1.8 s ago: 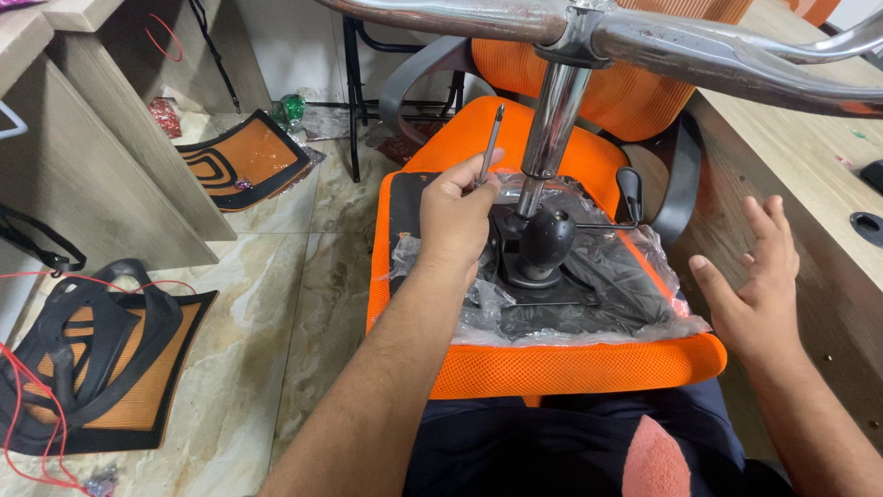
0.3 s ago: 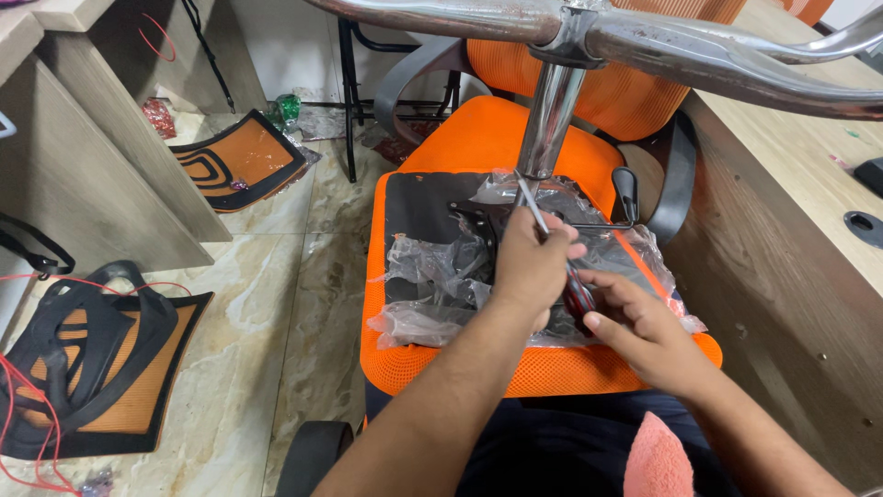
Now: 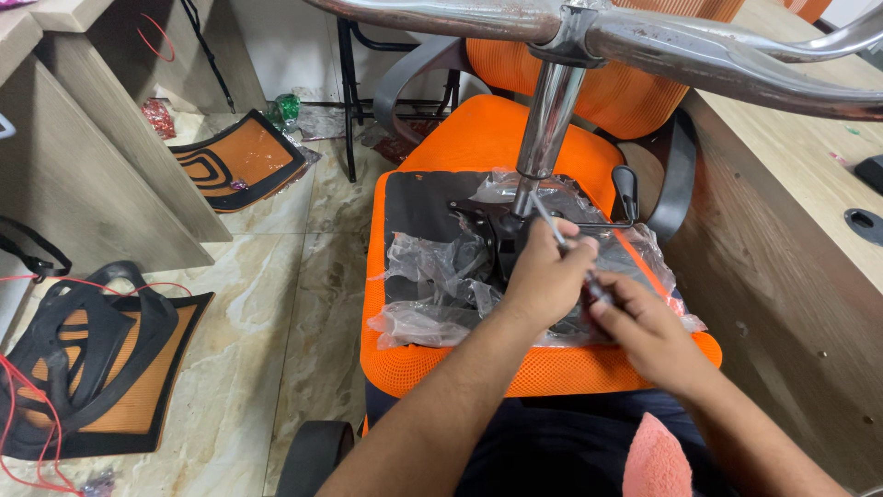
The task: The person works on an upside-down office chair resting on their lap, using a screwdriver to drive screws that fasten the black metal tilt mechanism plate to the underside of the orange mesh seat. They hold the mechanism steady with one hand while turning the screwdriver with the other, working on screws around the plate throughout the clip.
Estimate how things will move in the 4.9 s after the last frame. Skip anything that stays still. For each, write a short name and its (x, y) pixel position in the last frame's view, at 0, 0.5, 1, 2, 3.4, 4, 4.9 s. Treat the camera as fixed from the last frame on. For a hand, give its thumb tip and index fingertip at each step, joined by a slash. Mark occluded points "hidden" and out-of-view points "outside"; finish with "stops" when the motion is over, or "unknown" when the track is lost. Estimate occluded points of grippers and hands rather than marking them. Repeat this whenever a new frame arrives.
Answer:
red and black screwdriver: (582, 271) (616, 253) (597, 264) (609, 259) (634, 244) stops
orange office chair seat with chrome base: (531, 255) (529, 259) (522, 263) stops
left hand: (591, 244)/(574, 233) (578, 415)/(577, 336) (568, 405)/(564, 366) (567, 350)/(558, 328) (550, 322)/(558, 319) (549, 329)/(553, 325) (568, 336)/(577, 337)
right hand: (599, 309)/(582, 282) (639, 280)/(626, 279) (615, 288)/(607, 293) (637, 286)/(636, 270) (676, 214)/(644, 210) (653, 228)/(648, 210) (636, 249)/(656, 206)

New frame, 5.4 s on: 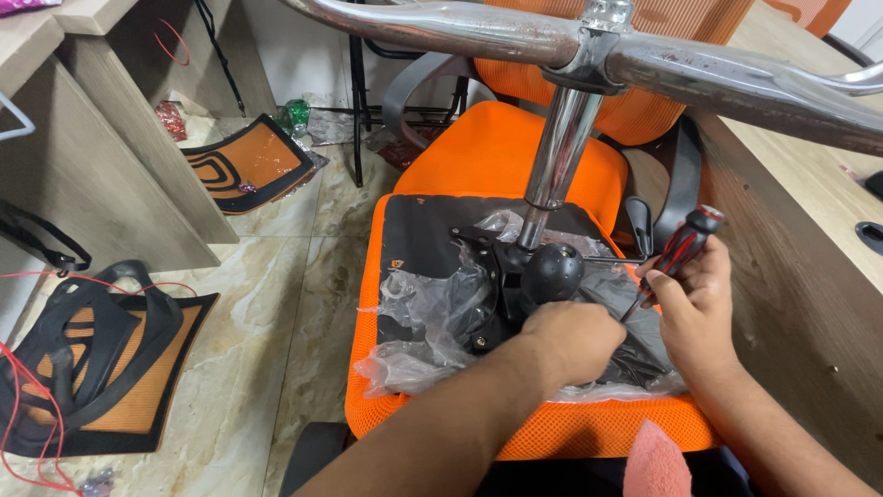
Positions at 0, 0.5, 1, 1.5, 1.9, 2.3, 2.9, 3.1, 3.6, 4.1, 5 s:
red and black screwdriver: (671, 258) (665, 257) (674, 252) (688, 261) (688, 269) (684, 266) (674, 262) (674, 249) (675, 262) (673, 260) (657, 260)
left hand: (593, 350)/(606, 349) (603, 340)/(626, 307) (601, 337)/(616, 298) (606, 329)/(625, 298) (609, 328)/(626, 305) (599, 327)/(617, 306) (602, 321)/(622, 292) (597, 323)/(609, 292) (592, 341)/(596, 322) (586, 340)/(593, 336) (581, 346)/(588, 343)
right hand: (658, 274)/(682, 232) (648, 278)/(664, 244) (660, 259)/(661, 243) (673, 266)/(683, 243) (678, 268)/(692, 245) (668, 274)/(682, 243) (653, 276)/(679, 243) (656, 256)/(680, 235) (667, 257)/(679, 240) (653, 259)/(676, 243) (629, 276)/(665, 247)

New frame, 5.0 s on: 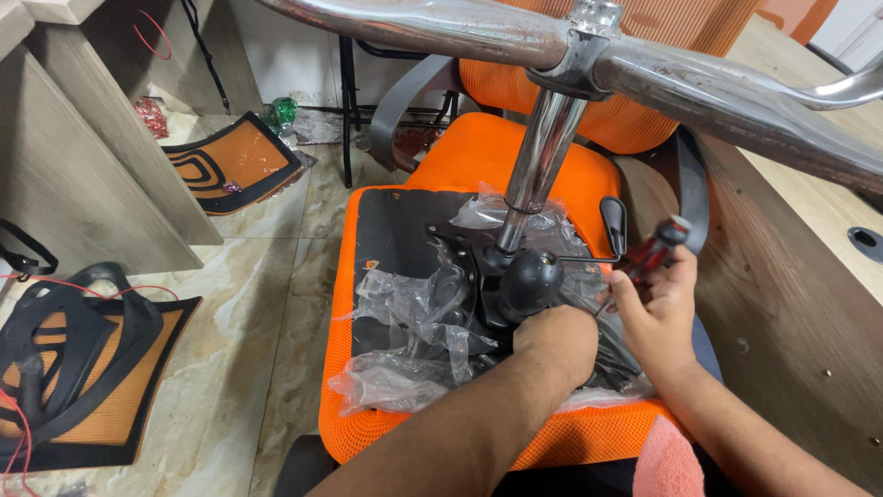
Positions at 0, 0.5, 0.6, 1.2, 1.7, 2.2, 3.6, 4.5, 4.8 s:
red and black screwdriver: (644, 261) (623, 246) stops
right hand: (617, 276)/(653, 247) (618, 252)/(604, 247) (613, 254)/(603, 249) (610, 258)/(607, 254) (621, 254)/(609, 253) (626, 255)/(616, 244) (639, 249)/(609, 249) (618, 249)/(614, 244) (632, 249)/(610, 249)

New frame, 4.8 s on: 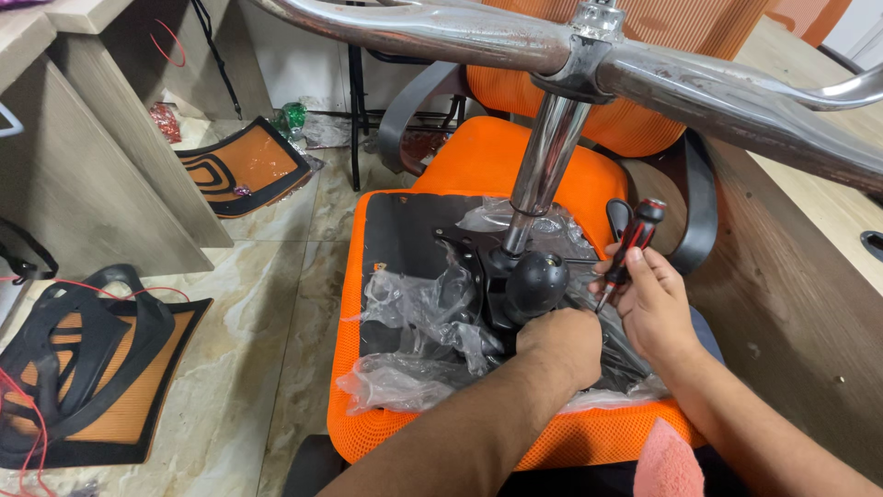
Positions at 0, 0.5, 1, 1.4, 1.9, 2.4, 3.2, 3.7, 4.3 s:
red and black screwdriver: (629, 251) (634, 253) (644, 259) (647, 259) (636, 261) (635, 258) (643, 258) (642, 256) (651, 265)
left hand: (579, 359)/(582, 345) (576, 356)/(581, 341) (579, 336)/(578, 332) (578, 342)/(581, 337) (564, 352)/(570, 352) (561, 353)/(570, 348) (587, 344)/(578, 339) (585, 348)/(579, 345) (580, 348)/(573, 346)
right hand: (636, 252)/(615, 252) (648, 256)/(618, 257) (666, 258)/(637, 251) (639, 262)/(628, 257) (636, 262)/(635, 255) (647, 264)/(629, 249) (650, 257)/(624, 255) (656, 259)/(628, 254) (664, 255)/(626, 258)

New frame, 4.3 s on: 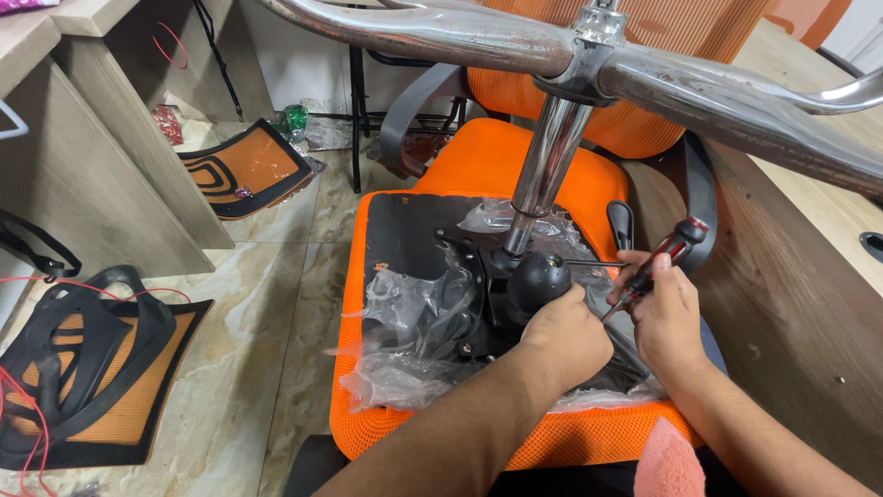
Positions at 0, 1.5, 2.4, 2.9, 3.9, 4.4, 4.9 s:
red and black screwdriver: (653, 268) (646, 260) (639, 256) (639, 258) (636, 253) (633, 252) (644, 258)
right hand: (665, 258)/(628, 261) (660, 259)/(636, 255) (645, 261)/(635, 250) (640, 264)/(630, 258) stops

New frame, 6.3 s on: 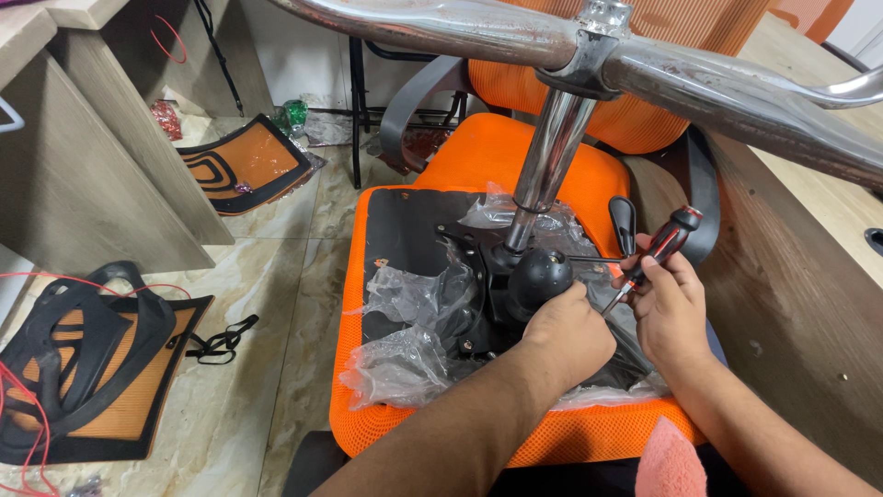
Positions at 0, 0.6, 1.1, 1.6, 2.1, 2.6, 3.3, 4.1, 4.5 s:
right hand: (652, 263)/(642, 243) (631, 260)/(644, 254) (637, 265)/(639, 253) (642, 268)/(631, 250) (632, 263)/(639, 263) (631, 264)/(628, 252) (631, 266)/(630, 255) (628, 264)/(642, 259) (642, 265)/(645, 257)

